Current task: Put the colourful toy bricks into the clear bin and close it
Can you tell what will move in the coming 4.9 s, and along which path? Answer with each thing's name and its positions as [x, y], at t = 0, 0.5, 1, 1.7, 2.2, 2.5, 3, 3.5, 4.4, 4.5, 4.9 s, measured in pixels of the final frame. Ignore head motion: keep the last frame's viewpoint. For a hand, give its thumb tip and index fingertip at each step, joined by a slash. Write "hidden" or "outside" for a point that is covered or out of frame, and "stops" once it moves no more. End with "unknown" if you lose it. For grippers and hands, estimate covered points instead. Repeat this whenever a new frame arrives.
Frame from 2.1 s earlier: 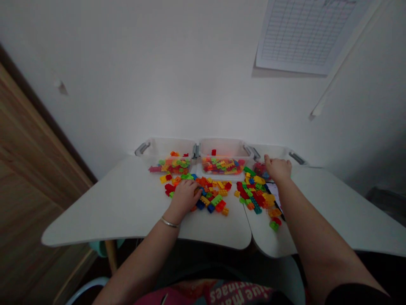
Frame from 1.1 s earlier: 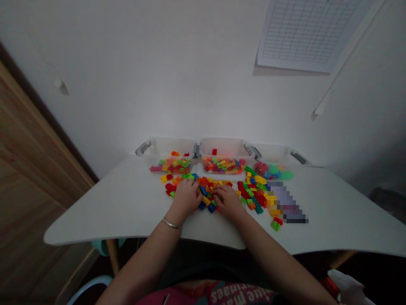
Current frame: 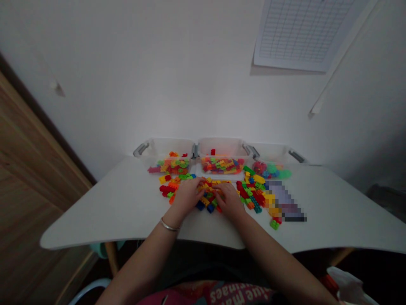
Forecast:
long yellow brick: [210, 190] [211, 191] [221, 183] [241, 147] hidden hidden hidden hidden hidden hidden hidden
left hand: [203, 190]/[204, 182] [204, 191]/[204, 184] [197, 189]/[194, 180] stops
right hand: [216, 193]/[211, 189] [216, 192]/[213, 190] [225, 186]/[224, 183] [244, 153]/[241, 150] [236, 158]/[233, 156] [238, 161]/[238, 151] [230, 190]/[223, 182] [231, 188]/[227, 187] [237, 155]/[234, 151] [234, 156]/[232, 154] [233, 162]/[233, 151]

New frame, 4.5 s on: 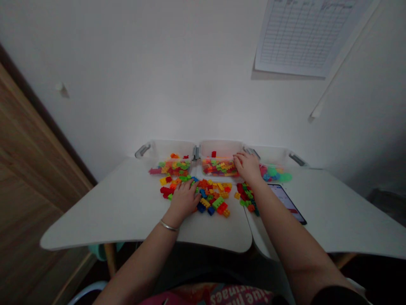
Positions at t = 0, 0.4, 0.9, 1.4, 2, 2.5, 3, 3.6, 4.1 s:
small lime green brick: [242, 202] [242, 202] [242, 202] [242, 202] [231, 197] [218, 197] [216, 195] [182, 157] hidden
left hand: [199, 194]/[198, 183] [199, 193]/[198, 182] [199, 193]/[198, 182] [199, 193]/[198, 182] [199, 192]/[198, 182] [202, 188]/[203, 181] [213, 196]/[214, 195] [181, 156]/[180, 156] [182, 158]/[183, 156]
right hand: [236, 158]/[233, 157] [234, 164]/[234, 153] [240, 198]/[240, 195] [243, 202]/[241, 199] [231, 198]/[228, 194] [219, 201]/[218, 197] [220, 201]/[220, 196] [223, 200]/[220, 199] [222, 201]/[218, 201]

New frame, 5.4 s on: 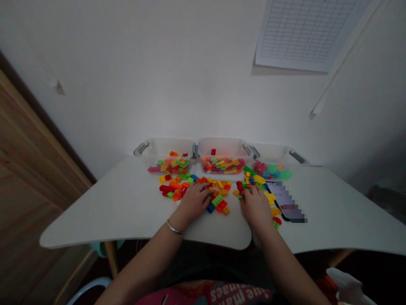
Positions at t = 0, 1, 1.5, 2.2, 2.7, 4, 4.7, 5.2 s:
small lime green brick: [241, 197] [218, 200] [187, 163] hidden hidden hidden hidden hidden
left hand: [209, 198]/[213, 193] [216, 202]/[217, 199] [185, 164]/[185, 162] [181, 156]/[183, 155] [186, 163]/[189, 158] [215, 200]/[213, 199] [215, 200]/[215, 198] [214, 197]/[215, 194]
right hand: [244, 197]/[242, 194] [220, 199]/[221, 200] [227, 198]/[224, 200] [228, 199]/[224, 200] [228, 199]/[224, 199] [225, 200]/[223, 198] [227, 199]/[224, 195] [227, 199]/[224, 191]

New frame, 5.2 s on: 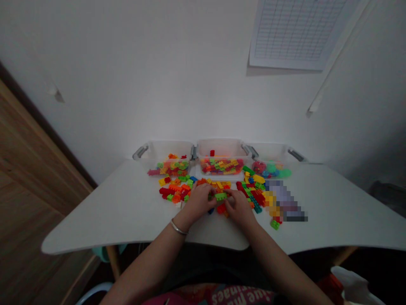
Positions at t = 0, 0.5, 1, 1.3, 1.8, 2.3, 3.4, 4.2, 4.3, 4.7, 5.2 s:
long lime green brick: [221, 197] [223, 193] [214, 160] [210, 154] [210, 153] hidden hidden hidden hidden hidden hidden
wide lime green brick: hidden hidden hidden hidden hidden [222, 193] [220, 189] [208, 154] [207, 152] hidden hidden
left hand: [213, 198]/[215, 195] [218, 198]/[221, 190] [212, 166]/[210, 159] [204, 160]/[208, 156] [206, 163]/[211, 161] [215, 197]/[219, 196] [215, 193]/[218, 187] [203, 157]/[202, 150] [203, 157]/[201, 148] [203, 160]/[204, 151] [212, 195]/[215, 189]
right hand: [227, 200]/[223, 192] [228, 196]/[226, 191] [229, 195]/[228, 186] [229, 196]/[226, 190] [229, 196]/[225, 191] [227, 198]/[226, 186] [229, 198]/[225, 192] [228, 198]/[224, 192] [229, 199]/[224, 192] [229, 198]/[224, 193] [229, 201]/[219, 199]

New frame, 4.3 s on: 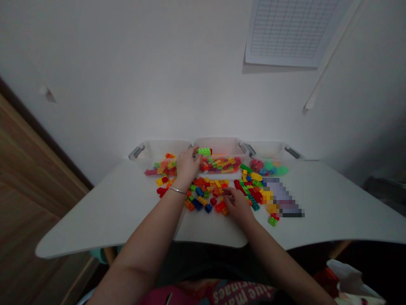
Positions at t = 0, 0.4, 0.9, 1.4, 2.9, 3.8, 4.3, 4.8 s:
yellow brick: hidden hidden hidden hidden [221, 192] [221, 192] [224, 193] [239, 172]
left hand: [200, 156]/[198, 147] [200, 159]/[201, 150] [209, 194]/[213, 188] [206, 197]/[208, 189] stops
right hand: [226, 198]/[222, 191] [227, 197]/[222, 192] [227, 200]/[217, 198] [226, 200]/[220, 196] [262, 158]/[261, 159] [225, 191]/[221, 188] [228, 194]/[225, 191] [239, 177]/[243, 173]

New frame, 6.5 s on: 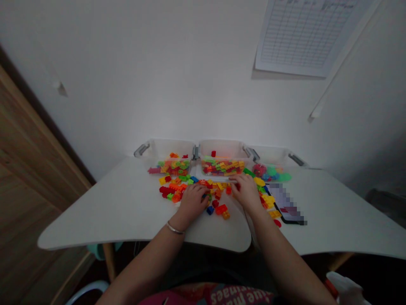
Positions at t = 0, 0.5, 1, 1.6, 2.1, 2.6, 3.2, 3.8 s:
small orange brick: [228, 191] [228, 192] [225, 193] [237, 167] [231, 154] hidden hidden hidden
right hand: [233, 183]/[230, 179] [230, 193]/[227, 188] [226, 196]/[224, 192] [238, 170]/[239, 166] [234, 156]/[233, 157] [235, 159]/[231, 158] [233, 184]/[232, 181] [231, 188]/[231, 187]

